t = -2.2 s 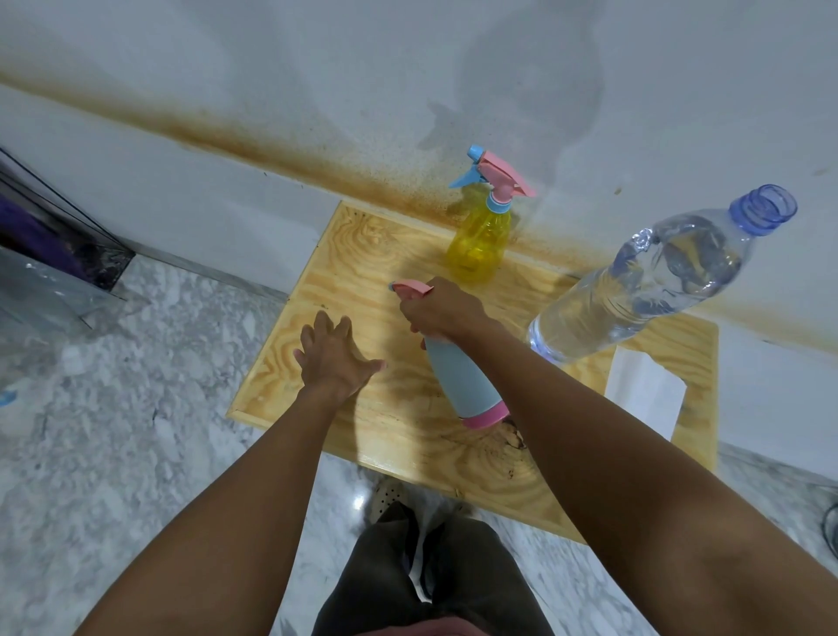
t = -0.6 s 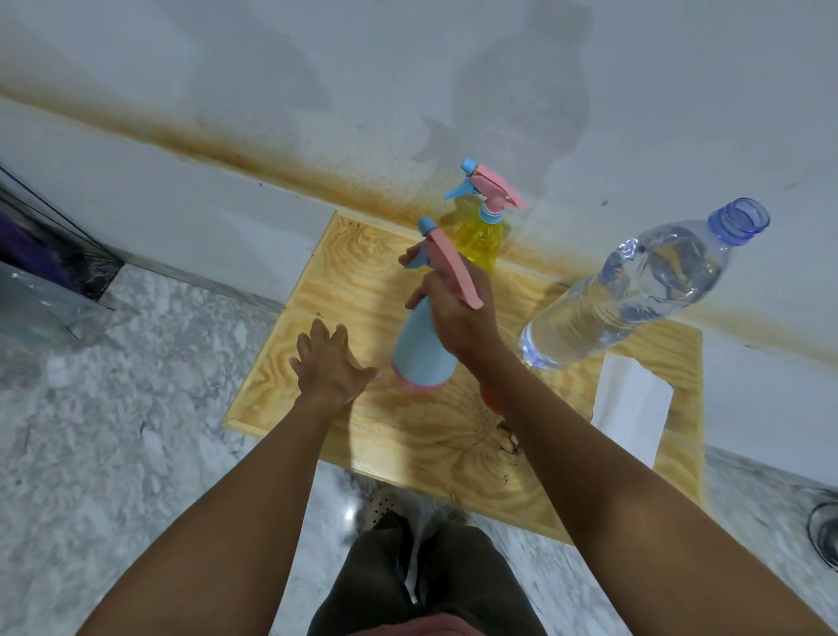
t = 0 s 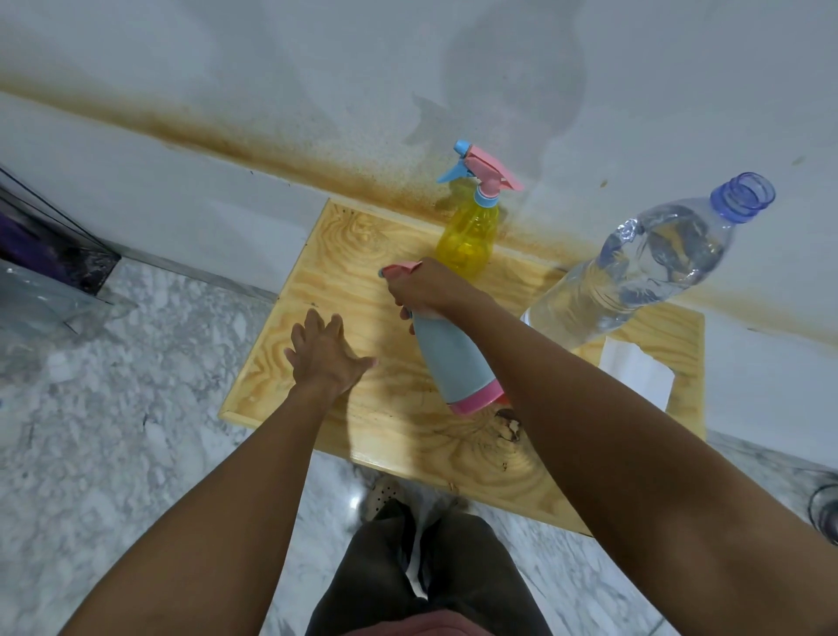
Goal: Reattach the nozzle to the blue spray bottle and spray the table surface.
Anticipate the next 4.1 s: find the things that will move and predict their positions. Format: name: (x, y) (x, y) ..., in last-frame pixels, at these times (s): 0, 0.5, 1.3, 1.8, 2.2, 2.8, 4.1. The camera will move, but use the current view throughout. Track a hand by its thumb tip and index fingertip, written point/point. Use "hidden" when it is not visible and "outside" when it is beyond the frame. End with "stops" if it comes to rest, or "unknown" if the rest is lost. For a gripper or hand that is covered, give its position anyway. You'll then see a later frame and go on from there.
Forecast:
blue spray bottle: (450, 357) (449, 362) (443, 367) (448, 368) (446, 367) (443, 366) (387, 247)
left hand: (377, 359)/(337, 319) (378, 359)/(337, 319) (378, 358)/(338, 318) (379, 359)/(339, 321) (378, 360)/(340, 321) (378, 359)/(337, 318) (417, 277)/(371, 239)
right hand: (394, 278)/(379, 280) (384, 286)/(377, 292) (382, 296)/(396, 302) (384, 294)/(395, 303) (385, 292)/(400, 304) (382, 292)/(384, 294) (413, 250)/(443, 204)

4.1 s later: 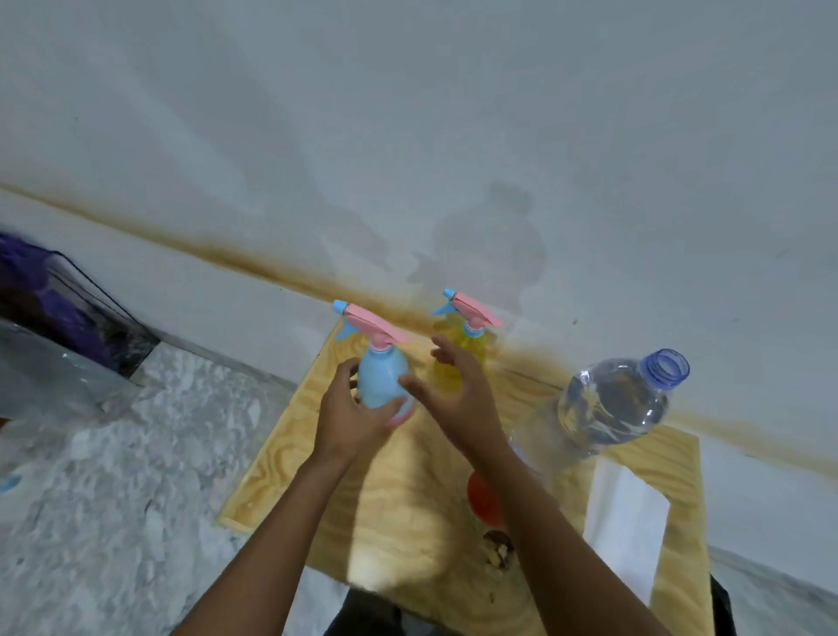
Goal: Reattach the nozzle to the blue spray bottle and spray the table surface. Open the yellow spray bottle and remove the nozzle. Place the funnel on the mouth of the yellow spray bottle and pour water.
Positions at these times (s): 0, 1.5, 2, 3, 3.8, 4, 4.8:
blue spray bottle: (382, 372) (399, 338) stops
yellow translucent bottle: (458, 357) (450, 407) (443, 453) (440, 421) (406, 433) (409, 448) (415, 457)
pink and blue spray nozzle with tube: (470, 312) (459, 325) (464, 319) (479, 295) (469, 370) (457, 398) (464, 427)
left hand: (407, 401)/(371, 364) (480, 413)/(458, 353) (481, 443)/(475, 389) (478, 424)/(463, 375) (429, 453)/(412, 400) (430, 468)/(416, 416) (442, 480)/(415, 422)
right hand: (402, 382)/(430, 341) (445, 354)/(449, 344) (450, 352)/(443, 319) (473, 329)/(465, 320) (475, 385)/(471, 404) (464, 412)/(458, 427) (484, 490)/(503, 467)

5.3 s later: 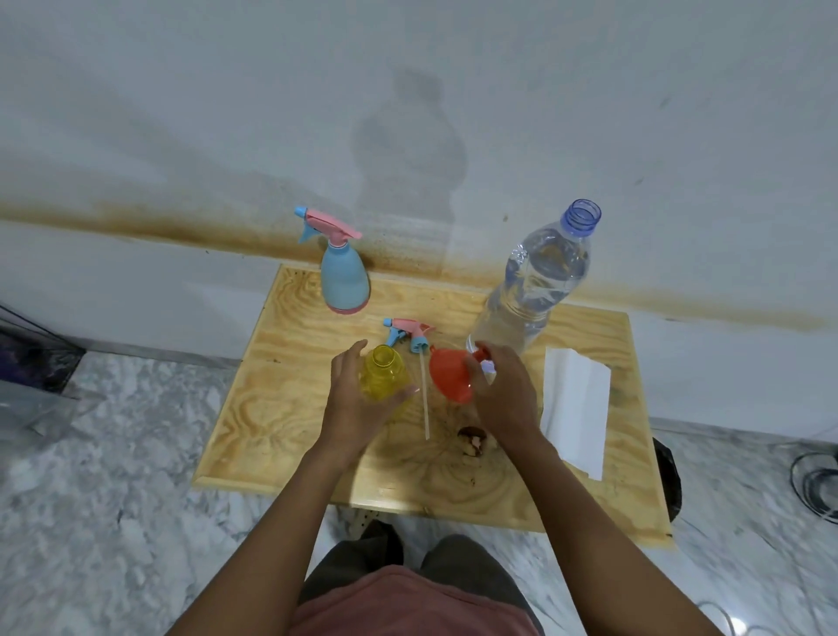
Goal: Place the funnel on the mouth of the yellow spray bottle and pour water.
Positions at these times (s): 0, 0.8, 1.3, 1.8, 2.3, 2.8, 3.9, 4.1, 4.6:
yellow translucent bottle: (382, 374) (384, 398) (384, 398) (385, 394) stops
red funnel: (452, 374) (378, 342) stops
large clear water bottle: (532, 285) (532, 285) (532, 285) (532, 285) (530, 294) (531, 298) (516, 396) (517, 416) (523, 435)
left hand: (415, 386)/(369, 340) (350, 324)/(354, 335) (359, 321)/(363, 338) (398, 385)/(372, 350) (399, 378)/(374, 357) (341, 354)/(318, 332) (349, 324)/(356, 321) (351, 324)/(358, 325) (347, 328)/(350, 327)
right hand: (470, 359)/(476, 344) (412, 314)/(398, 315) (416, 323)/(402, 327) (508, 340)/(526, 331) (518, 299)/(563, 256) (506, 287)/(561, 246) (480, 361)/(461, 299) (473, 377)/(450, 320) (466, 389)/(459, 371)

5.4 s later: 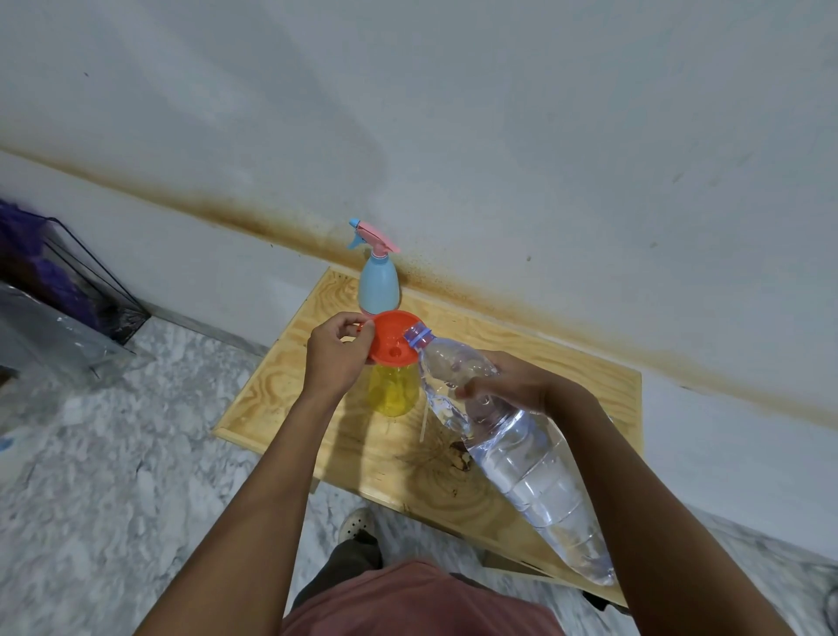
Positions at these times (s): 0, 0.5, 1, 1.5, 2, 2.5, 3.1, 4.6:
large clear water bottle: (515, 451) (520, 455) (524, 458) (521, 455) (524, 454) (524, 451) (514, 432) (552, 312)
right hand: (452, 392)/(449, 383) (456, 392)/(453, 386) (459, 394)/(456, 388) (455, 393)/(453, 382) (462, 392)/(458, 383) (461, 389)/(459, 378) (462, 387)/(454, 348) (516, 342)/(546, 348)

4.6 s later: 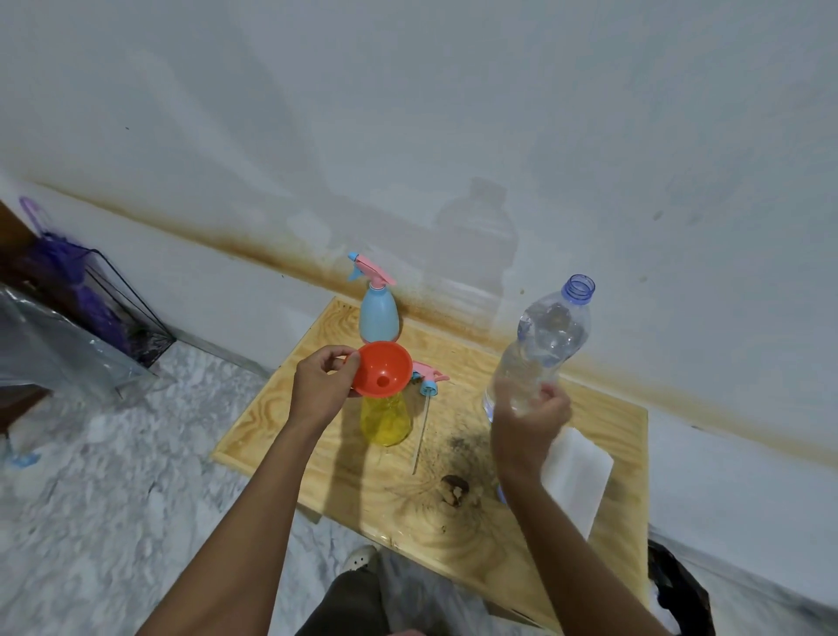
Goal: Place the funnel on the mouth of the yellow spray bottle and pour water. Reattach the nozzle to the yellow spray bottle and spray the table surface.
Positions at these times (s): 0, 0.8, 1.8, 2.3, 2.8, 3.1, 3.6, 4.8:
yellow translucent bottle: (386, 418) (381, 409) (382, 408) (382, 405) (374, 394) (372, 386) (375, 381) (382, 407)
pink and blue spray nozzle with tube: (427, 376) (427, 376) (427, 376) (397, 346) (387, 253) (381, 225) (326, 287) (414, 288)
red funnel: (381, 368) (370, 362) (438, 413) (425, 407) stops
left hand: (356, 354)/(359, 354) (389, 407)/(387, 368) (390, 400)/(389, 379) (395, 427)/(386, 382) (384, 410)/(376, 366) (382, 404)/(376, 361) (391, 386)/(387, 349) (388, 428)/(387, 385)
right hand: (499, 375)/(533, 381) (437, 369)/(437, 370) (472, 445)/(474, 438) (419, 378)/(436, 383) (445, 304)/(440, 309) (455, 267)/(450, 255) (391, 324)/(398, 314) (454, 321)/(453, 325)

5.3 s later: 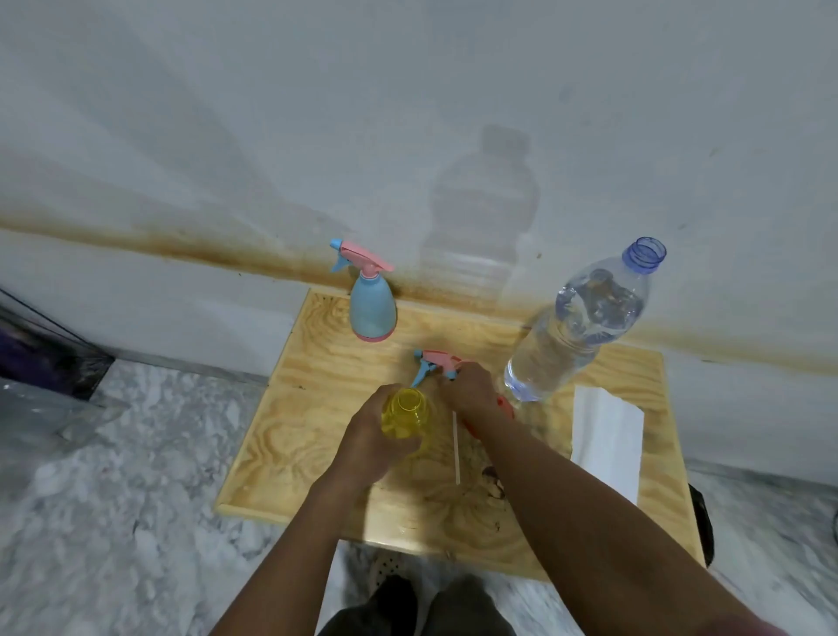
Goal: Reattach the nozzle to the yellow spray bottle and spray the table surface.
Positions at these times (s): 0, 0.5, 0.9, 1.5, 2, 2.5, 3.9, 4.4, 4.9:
yellow translucent bottle: (406, 416) (407, 418) (407, 413) (398, 420) (387, 413) (390, 409) (397, 383) (399, 389) (433, 394)
pink and blue spray nozzle with tube: (440, 363) (445, 353) (521, 235) (474, 257) (488, 265) (424, 301) (431, 297) (434, 296) (464, 299)
left hand: (418, 444)/(411, 397) (422, 440)/(409, 392) (424, 428)/(415, 383) (419, 430)/(407, 386) (411, 425)/(399, 379) (418, 410)/(406, 368) (431, 377)/(423, 323) (434, 375)/(424, 319) (465, 373)/(461, 326)
right hand: (442, 378)/(446, 381) (450, 368)/(446, 372) (509, 264)/(499, 255) (471, 282)/(473, 265) (474, 285)/(475, 268) (419, 321)/(421, 307) (404, 326)/(406, 308) (413, 318)/(410, 302) (431, 319)/(447, 295)

